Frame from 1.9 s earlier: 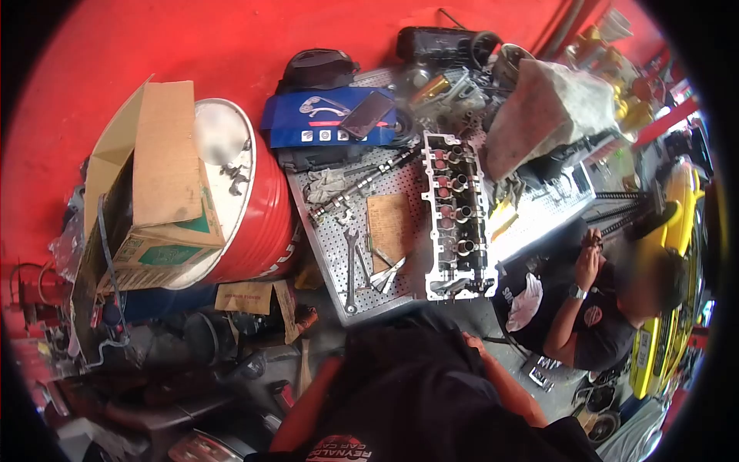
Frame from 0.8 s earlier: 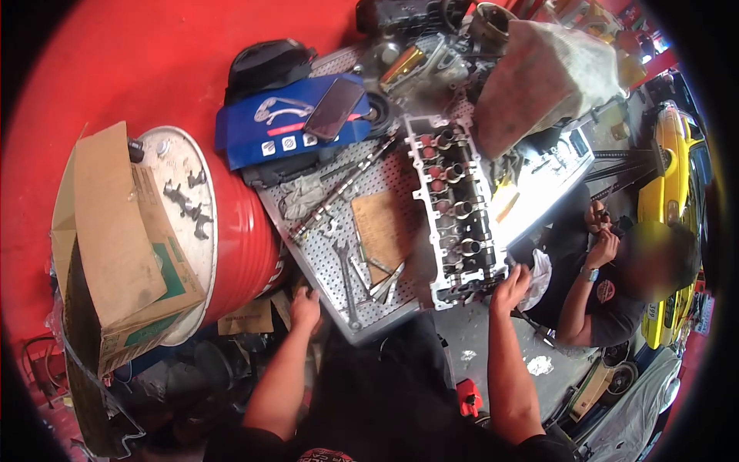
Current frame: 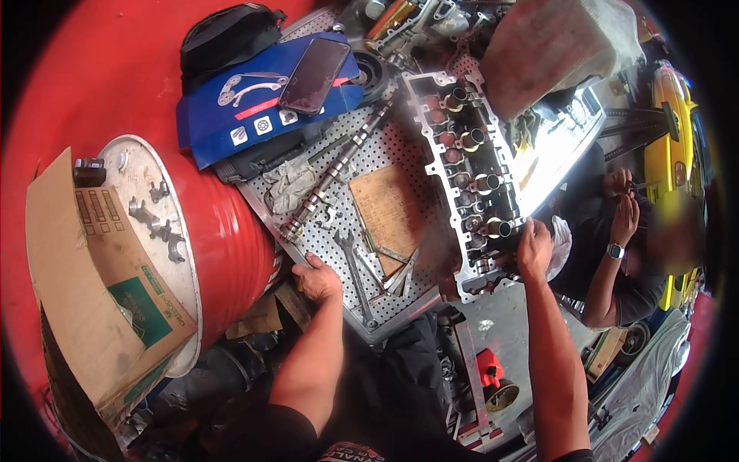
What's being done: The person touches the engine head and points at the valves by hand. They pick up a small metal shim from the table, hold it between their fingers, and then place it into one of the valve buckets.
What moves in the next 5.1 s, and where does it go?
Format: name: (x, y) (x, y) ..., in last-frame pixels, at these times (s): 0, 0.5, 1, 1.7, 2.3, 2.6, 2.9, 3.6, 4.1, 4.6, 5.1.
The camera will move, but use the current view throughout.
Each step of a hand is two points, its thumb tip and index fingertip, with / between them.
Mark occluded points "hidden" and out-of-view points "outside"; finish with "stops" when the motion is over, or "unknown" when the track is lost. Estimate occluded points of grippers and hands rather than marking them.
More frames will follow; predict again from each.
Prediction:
left hand: (309, 254)/(304, 269) (310, 253)/(305, 266) (384, 254)/(389, 231) (386, 271)/(378, 240) (381, 273)/(373, 236) (375, 273)/(373, 239) (376, 274)/(379, 238) (450, 125)/(460, 123) (444, 134)/(455, 129) (449, 134)/(452, 131) (448, 130)/(457, 126)

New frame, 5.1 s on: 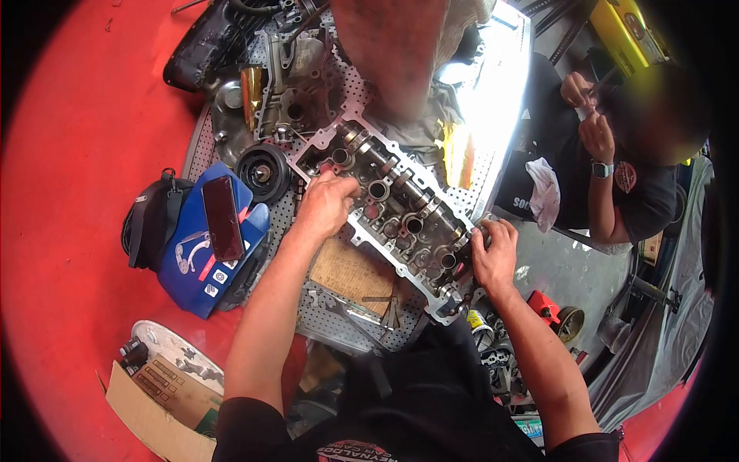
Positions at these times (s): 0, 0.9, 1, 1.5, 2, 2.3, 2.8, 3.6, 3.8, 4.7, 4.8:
left hand: (347, 201)/(353, 192) (352, 198)/(359, 191) (353, 199)/(360, 191) (355, 201)/(361, 191) (358, 197)/(357, 192) (357, 199)/(352, 190) (360, 201)/(353, 194) (369, 221)/(378, 209) (387, 262)/(399, 241) (409, 290)/(408, 252) (399, 288)/(397, 249)
right hand: (478, 232)/(485, 225) (479, 232)/(485, 225) (479, 232)/(485, 225) (479, 232)/(486, 225) (480, 232)/(488, 224) (496, 231)/(500, 224) (482, 299)/(468, 293) (487, 301)/(467, 299) stops

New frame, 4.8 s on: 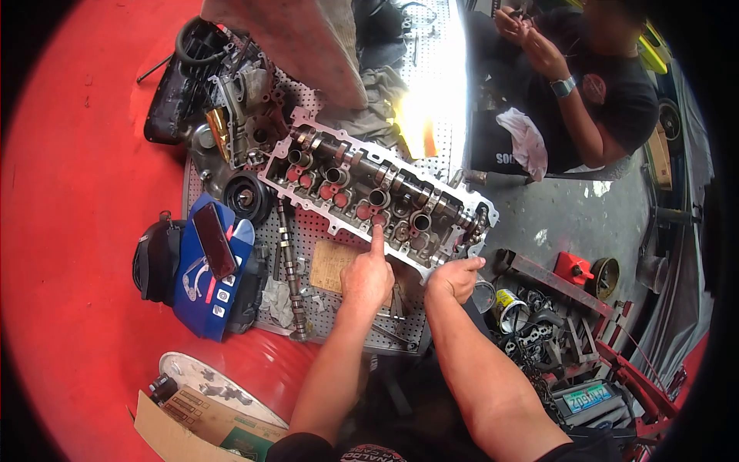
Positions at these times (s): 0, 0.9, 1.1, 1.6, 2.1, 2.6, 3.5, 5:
round metal valve shim: hidden hidden hidden hidden hidden hidden (351, 242) (321, 254)
left hand: (383, 266)/(372, 228) (374, 248)/(356, 210) (346, 239)/(334, 212) (330, 205)/(338, 196) (329, 205)/(338, 195) (330, 207)/(335, 201) (349, 234)/(339, 199) (315, 256)/(307, 244)

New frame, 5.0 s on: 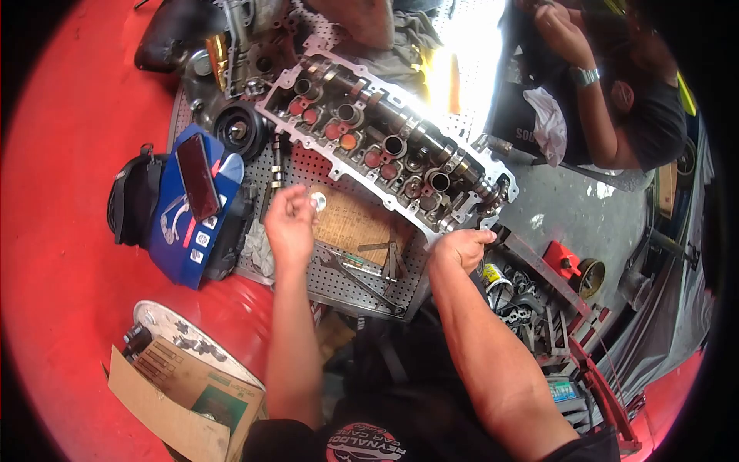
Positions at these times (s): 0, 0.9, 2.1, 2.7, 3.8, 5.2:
round metal valve shim: (318, 201) (352, 240) stops
small thin shiny metal shim: hidden hidden (331, 250) hidden (343, 143) (336, 151)
left hand: (311, 202)/(303, 188) (335, 249)/(331, 256) (334, 246)/(321, 235) (341, 169)/(338, 174) stops
right hand: (493, 230)/(467, 242) (398, 292)/(402, 285) (415, 246)/(414, 242) (415, 247)/(414, 242) (411, 245)/(410, 237) (360, 147)/(354, 135)

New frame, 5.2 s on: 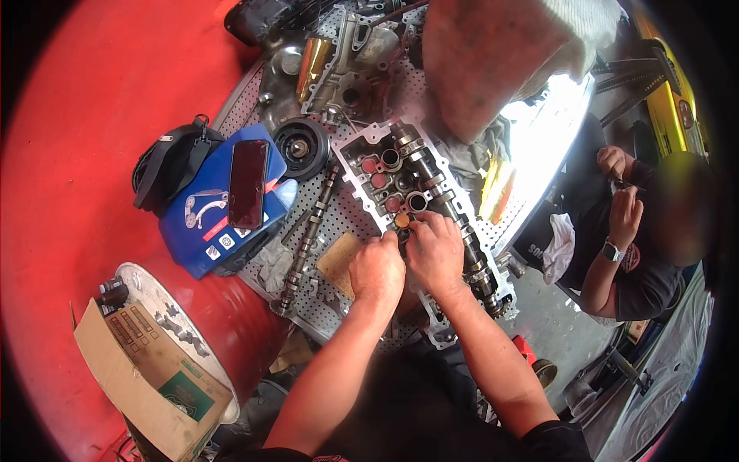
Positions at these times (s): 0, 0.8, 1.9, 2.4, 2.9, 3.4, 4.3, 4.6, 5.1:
small thin shiny metal shim: (393, 229) (393, 228) hidden hidden (381, 241) (324, 307) (321, 322) hidden hidden
left hand: (388, 247)/(387, 246) (391, 246)/(386, 245) (391, 253)/(388, 251) (390, 254)/(387, 252) (381, 262)/(377, 261) (321, 320)/(319, 320) (337, 331)/(329, 316) (330, 328)/(315, 314) (372, 353)/(381, 324)
right hand: (417, 238)/(416, 225) (418, 237)/(417, 226) (412, 237)/(407, 221) (409, 236)/(407, 221) (407, 238)/(405, 222) (401, 251)/(398, 226) (413, 311)/(420, 292) (476, 353)/(470, 347) (486, 331)/(472, 325)

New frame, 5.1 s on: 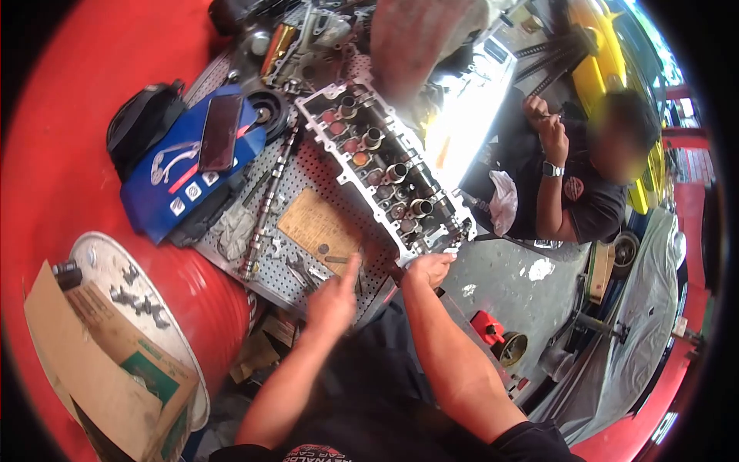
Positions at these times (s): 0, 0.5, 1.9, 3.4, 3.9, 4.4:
left hand: (348, 294)/(354, 255) (396, 242)/(397, 211) (377, 204)/(358, 163) (351, 166)/(352, 157) (357, 158)/(363, 153) (359, 155)/(370, 151)

